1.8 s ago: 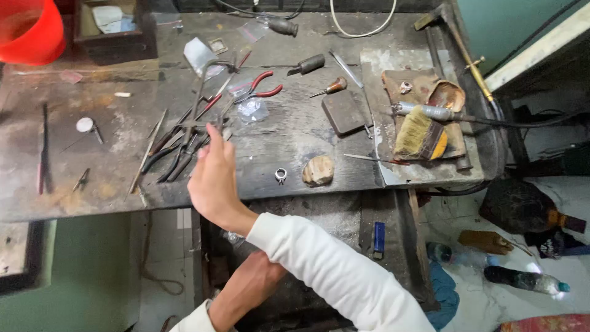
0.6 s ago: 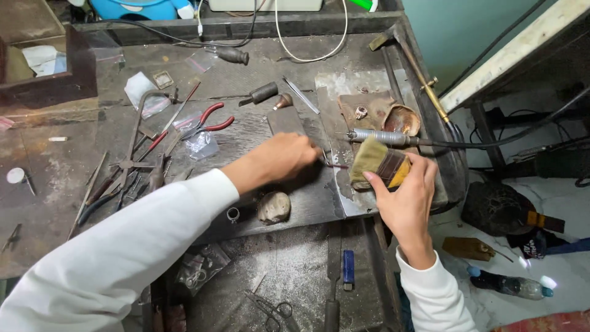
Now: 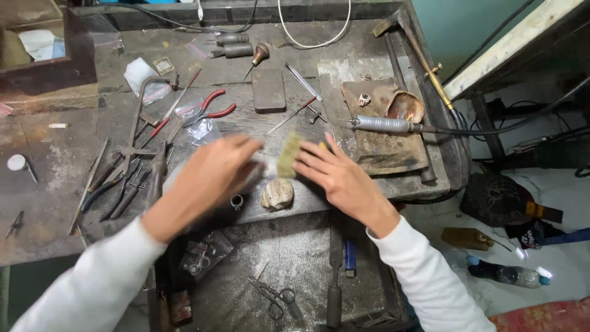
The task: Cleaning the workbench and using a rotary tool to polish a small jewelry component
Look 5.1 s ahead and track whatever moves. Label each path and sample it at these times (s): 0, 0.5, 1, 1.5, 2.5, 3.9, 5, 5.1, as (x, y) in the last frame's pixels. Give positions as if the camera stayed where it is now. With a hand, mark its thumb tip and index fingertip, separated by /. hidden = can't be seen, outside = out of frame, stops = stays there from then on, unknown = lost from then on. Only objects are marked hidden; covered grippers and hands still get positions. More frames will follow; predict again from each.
wide brush with yellow handle: (301, 155) (312, 199) (312, 205) (318, 196) (312, 209) (277, 231) (292, 159) (304, 150)
left hand: (254, 169)/(259, 154) (219, 234)/(243, 208) (239, 254)/(232, 227) (247, 274)/(247, 265) (244, 272)/(241, 248) (241, 270)/(239, 246) (240, 273)/(241, 265) (241, 276)/(242, 266)
right hand: (323, 171)/(291, 163) (331, 217)/(306, 202) (339, 213)/(321, 200) (341, 209)/(306, 196) (327, 229)/(316, 210) (297, 246)/(269, 239) (301, 163)/(298, 127) (320, 156)/(312, 149)

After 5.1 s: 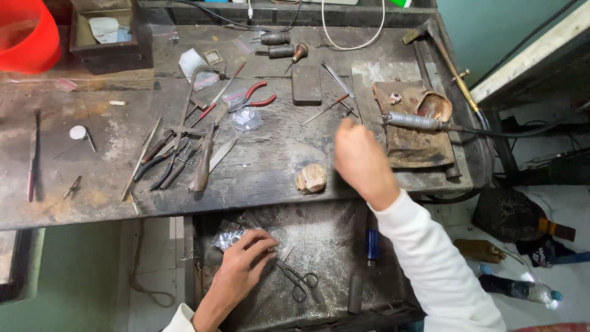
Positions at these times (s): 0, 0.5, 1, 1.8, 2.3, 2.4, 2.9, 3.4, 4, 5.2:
wide brush with yellow handle: (341, 138) (313, 166) (282, 196) (268, 206) (265, 226) (252, 174) (281, 240) (323, 231) (329, 230) (269, 183)
silver ring: hidden hidden hidden hidden hidden hidden hidden (268, 244) hidden (296, 257)
left hand: (275, 253)/(276, 244) (271, 254)/(274, 245) (272, 254)/(271, 251) (270, 255)/(269, 252) (259, 253)/(272, 234) (246, 257)/(270, 240) (265, 278)/(285, 271) (276, 252)/(279, 236) (272, 260)/(291, 246) (303, 262)/(293, 266)
right hand: (356, 146)/(348, 139) (292, 169)/(266, 138) (310, 225)/(272, 193) (304, 212)/(289, 205) (309, 221)/(269, 225) (282, 187)/(251, 177) (285, 246)/(285, 224) (324, 238)/(330, 221) (327, 239)/(337, 226) unknown

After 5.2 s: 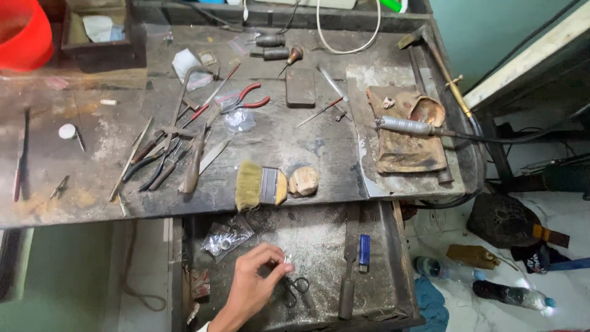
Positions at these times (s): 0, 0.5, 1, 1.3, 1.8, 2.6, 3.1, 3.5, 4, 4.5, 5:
wide brush with yellow handle: (261, 185) (261, 185) (261, 185) (261, 185) (261, 185) (270, 154) (291, 176) (295, 195) (326, 201) (268, 174) (262, 157)

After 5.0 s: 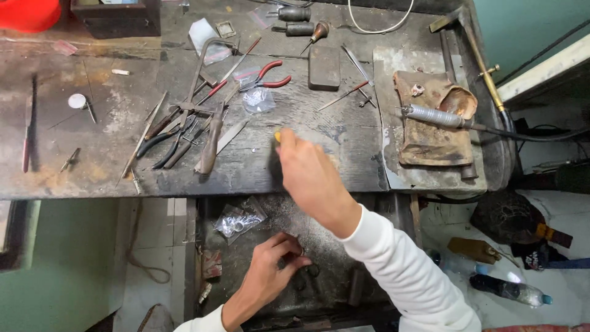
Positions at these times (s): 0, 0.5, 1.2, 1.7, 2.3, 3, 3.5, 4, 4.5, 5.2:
wide brush with yellow handle: (279, 139) (266, 192) (219, 202) (294, 230) (303, 209) (332, 198) (339, 210) (345, 221) (338, 216) (373, 152)
left hand: (311, 258)/(299, 257) (307, 254)/(300, 252) (308, 258)/(306, 255) (302, 254)/(299, 251) (291, 254)/(295, 258) (304, 256)/(314, 236) (293, 222)/(293, 231) (298, 235)/(286, 204) (290, 225)/(290, 219) (295, 219)/(292, 213)
right hand: (287, 155)/(284, 151) (299, 200)/(268, 186) (254, 209)/(221, 211) (311, 223)/(282, 221) (325, 222)/(292, 206) (330, 212)/(337, 205) (335, 223)/(343, 213) (345, 237)/(349, 229) (339, 234)/(346, 221) (376, 168)/(402, 139)

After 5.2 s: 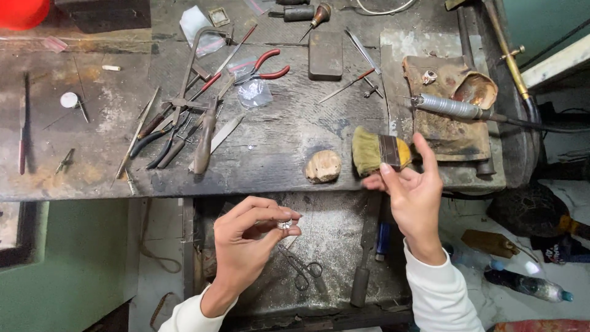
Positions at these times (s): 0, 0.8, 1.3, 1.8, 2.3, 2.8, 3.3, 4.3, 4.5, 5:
silver ring: (286, 224) (316, 186) (339, 192) (345, 193) (343, 196) (346, 200) (346, 199) (334, 185) (307, 165) (296, 164)
silver rotary tool handpiece: (447, 107) (447, 107) (447, 107) (447, 107) (447, 107) (447, 107) (447, 107) (447, 107) (447, 107) (421, 165)
left hand: (293, 225)/(290, 220) (315, 195)/(315, 178) (333, 203)/(333, 173) (340, 201)/(340, 193) (332, 199)/(338, 194) (334, 201)/(338, 196) (333, 200)/(341, 196) (330, 193)/(330, 177) (302, 175)/(302, 158) (349, 220)/(344, 186)

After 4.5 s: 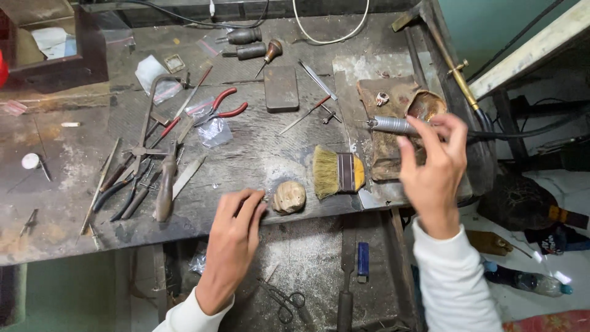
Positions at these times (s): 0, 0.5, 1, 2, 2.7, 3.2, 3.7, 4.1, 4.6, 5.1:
silver ring: (265, 198) (251, 199) stops
silver rotary tool handpiece: (396, 125) (375, 186) (337, 241) (325, 208) (343, 214) (340, 217) (337, 209) (332, 208) (323, 205) (331, 203)
small metal chuck key: (331, 116) (331, 116) (331, 116) (329, 217) (313, 229) (314, 235) (302, 221) (298, 219) (291, 213) (289, 213)
left hand: (264, 207)/(262, 191) (310, 250)/(303, 215) (307, 258)/(296, 256) (305, 221)/(300, 210) (313, 226)/(301, 221) (315, 230)/(298, 222) (296, 220)/(286, 228) (293, 217)/(283, 228) (289, 210)/(281, 219) (290, 211)/(280, 219)
right hand: (400, 138)/(406, 124) (380, 193)/(380, 177) (328, 140)/(324, 133) (338, 219)/(331, 206) (324, 236)/(330, 226) (316, 244)/(325, 236) (309, 234)/(311, 222) (312, 227)/(304, 216) (304, 224)/(298, 207) (315, 231)/(298, 212)

